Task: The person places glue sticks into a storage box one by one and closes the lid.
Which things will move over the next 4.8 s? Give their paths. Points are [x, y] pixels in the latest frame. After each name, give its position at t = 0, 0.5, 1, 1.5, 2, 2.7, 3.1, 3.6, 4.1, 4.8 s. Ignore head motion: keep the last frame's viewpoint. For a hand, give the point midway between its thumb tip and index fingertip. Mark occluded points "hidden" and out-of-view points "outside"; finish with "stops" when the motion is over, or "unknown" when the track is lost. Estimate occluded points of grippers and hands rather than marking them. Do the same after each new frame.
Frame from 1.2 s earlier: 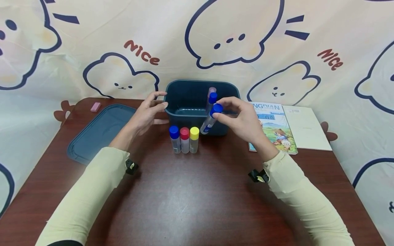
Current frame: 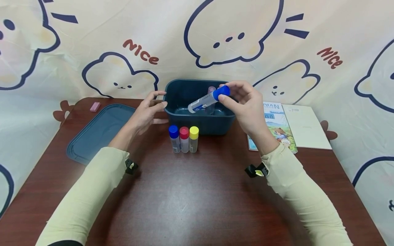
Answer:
blue-capped glue stick: [209, 100] [212, 99] [216, 101] [218, 101] [218, 103] [219, 106] [219, 107] [218, 108] stops
right hand: [218, 90] [219, 89] [216, 90] [215, 92] [216, 95] [215, 99] [214, 102] [213, 104] [210, 104] [210, 103]

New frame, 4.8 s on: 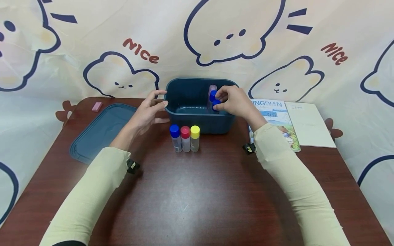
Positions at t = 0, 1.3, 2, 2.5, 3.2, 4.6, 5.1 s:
right hand: [211, 102] [211, 97] [208, 99] [205, 104] [199, 111] [189, 128] [189, 131]

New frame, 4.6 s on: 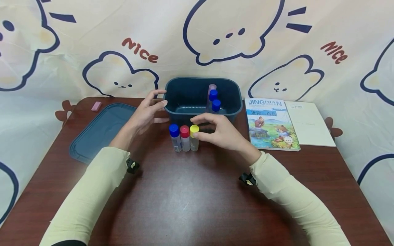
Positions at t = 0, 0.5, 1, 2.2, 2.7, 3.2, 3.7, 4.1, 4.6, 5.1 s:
yellow-capped glue stick: [195, 138] [195, 138] [194, 138] [199, 127] [199, 120] [198, 115] [196, 109] [194, 105] [194, 97] [193, 95]
right hand: [189, 127] [188, 130] [189, 130] [195, 117] [197, 109] [195, 102] [195, 96] [195, 90] [198, 82] [196, 83]

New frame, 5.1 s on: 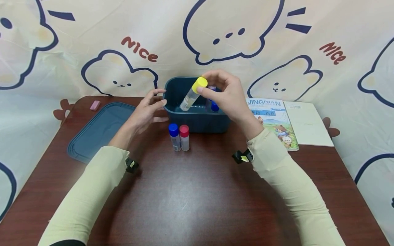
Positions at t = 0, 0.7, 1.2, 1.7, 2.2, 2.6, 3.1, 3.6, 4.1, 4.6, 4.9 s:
yellow-capped glue stick: [193, 94] [190, 97] [187, 97] stops
right hand: [196, 83] [190, 86] [185, 86] [180, 85] [180, 85] [179, 86] [178, 86] [179, 89] [180, 87] [180, 86] [181, 83]

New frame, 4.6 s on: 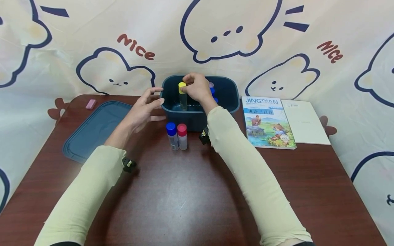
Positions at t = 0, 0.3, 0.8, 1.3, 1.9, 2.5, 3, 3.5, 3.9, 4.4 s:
left hand: [159, 94] [159, 94] [157, 92] [155, 96] [156, 106] [157, 114] [161, 124] [167, 127] [169, 128] [166, 126]
right hand: [177, 84] [178, 82] [184, 77] [197, 71] [220, 71] [234, 79] [235, 84] [232, 85] stops

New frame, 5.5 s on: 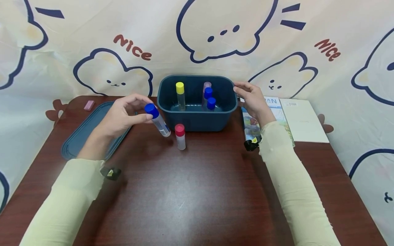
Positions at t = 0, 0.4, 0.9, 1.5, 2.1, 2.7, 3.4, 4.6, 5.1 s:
blue-capped glue stick: [158, 120] [158, 116] [158, 110] [154, 97] [162, 94] [170, 91] [178, 94] [189, 95] [192, 96]
left hand: [148, 110] [146, 106] [143, 99] [135, 85] [146, 84] [159, 80] [172, 82] [186, 85] [189, 86]

